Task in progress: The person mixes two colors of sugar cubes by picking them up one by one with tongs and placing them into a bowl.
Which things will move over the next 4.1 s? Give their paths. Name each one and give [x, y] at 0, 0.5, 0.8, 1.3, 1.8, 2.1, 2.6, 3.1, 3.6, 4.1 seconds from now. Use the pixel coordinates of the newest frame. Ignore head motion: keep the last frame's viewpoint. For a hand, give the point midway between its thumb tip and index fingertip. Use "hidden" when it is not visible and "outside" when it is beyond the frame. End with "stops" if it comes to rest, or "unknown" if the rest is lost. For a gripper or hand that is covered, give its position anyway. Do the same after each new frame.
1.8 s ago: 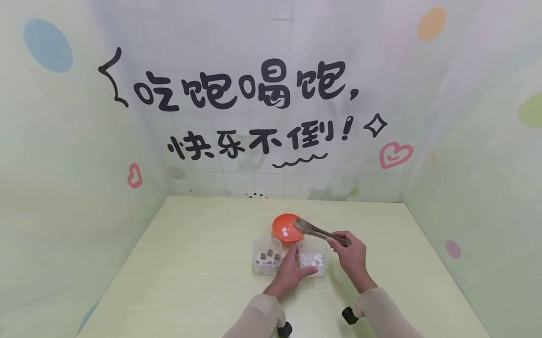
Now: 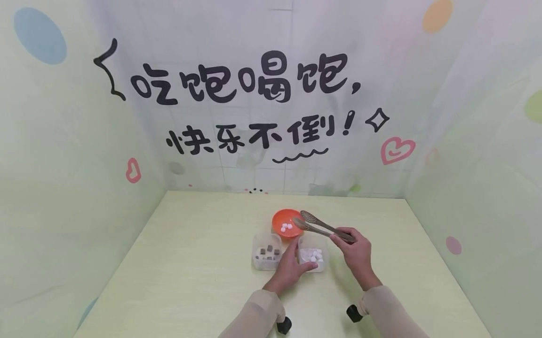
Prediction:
metal tongs: [325, 230] [332, 233] [335, 240] [337, 244] [338, 244] [337, 244] [333, 247] [331, 248] [331, 248] [332, 243]
right hand: [325, 233] [334, 236] [337, 241] [339, 244] [340, 243] [340, 241] [336, 240] [330, 243] [329, 243] [334, 240]

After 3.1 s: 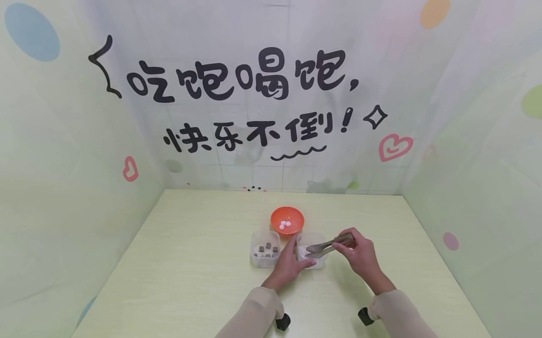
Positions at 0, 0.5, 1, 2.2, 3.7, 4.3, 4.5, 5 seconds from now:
metal tongs: [329, 245] [329, 245] [330, 241] [334, 231] [322, 219] [324, 221] [325, 222] [326, 227]
right hand: [328, 240] [327, 241] [332, 237] [337, 229] [325, 216] [327, 219] [328, 220] [329, 224]

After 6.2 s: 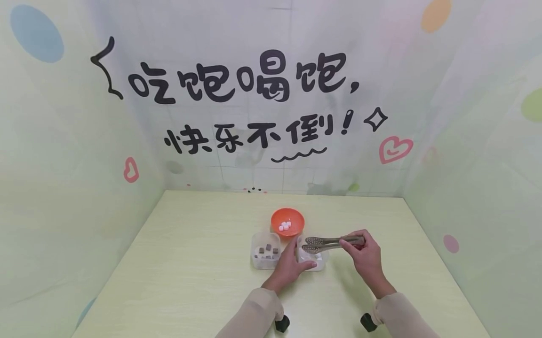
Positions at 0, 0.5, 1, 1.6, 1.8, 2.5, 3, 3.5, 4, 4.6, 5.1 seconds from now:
metal tongs: [333, 243] [333, 246] [330, 248] [327, 247] [327, 247] [329, 242] [331, 236] [331, 232] [329, 228] [322, 222] [319, 221]
right hand: [337, 239] [335, 242] [330, 244] [325, 245] [325, 245] [328, 240] [331, 234] [331, 231] [329, 226] [322, 221] [319, 220]

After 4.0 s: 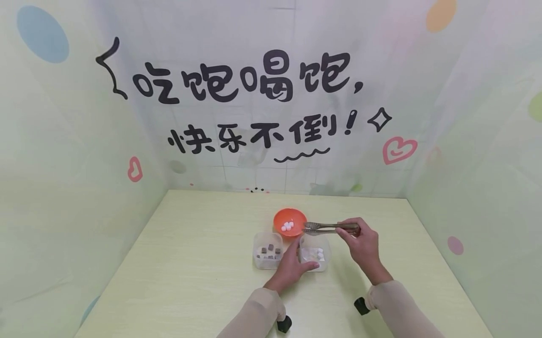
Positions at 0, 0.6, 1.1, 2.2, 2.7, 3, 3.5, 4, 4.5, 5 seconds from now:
metal tongs: [332, 228] [325, 223] [322, 221] [330, 228] [335, 237] [333, 243] [333, 245] stops
right hand: [332, 226] [325, 221] [322, 220] [331, 227] [336, 234] [334, 238] [332, 241] [331, 243] stops

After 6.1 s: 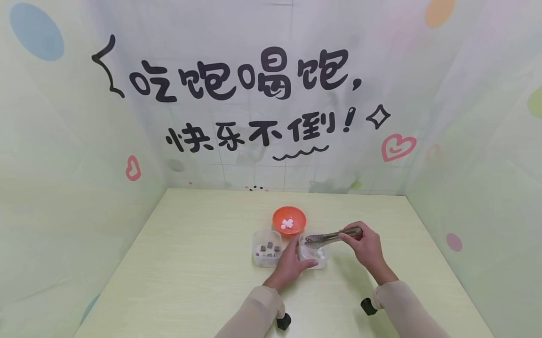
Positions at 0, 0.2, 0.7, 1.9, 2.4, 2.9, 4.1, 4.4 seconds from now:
metal tongs: [333, 237] [334, 235] [333, 231] [321, 218] [322, 219] [328, 225] [334, 241] [332, 242]
right hand: [334, 232] [335, 231] [337, 226] [323, 215] [324, 216] [331, 221] [334, 236] [332, 238]

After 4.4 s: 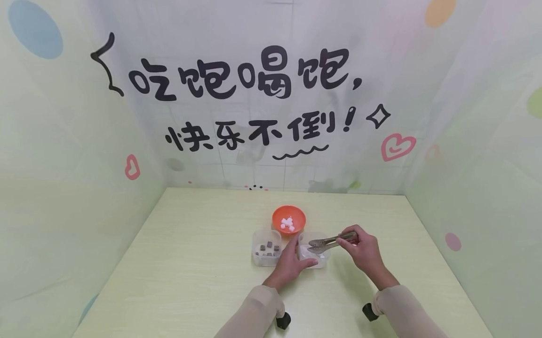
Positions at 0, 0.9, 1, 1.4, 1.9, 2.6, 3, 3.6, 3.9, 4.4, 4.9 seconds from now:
metal tongs: [332, 241] [330, 242] [330, 242] [329, 243] [330, 241] [332, 233] [332, 228] [324, 217] [322, 215] stops
right hand: [332, 237] [328, 238] [327, 239] [326, 240] [329, 236] [335, 229] [334, 224] [327, 214] [325, 213] stops

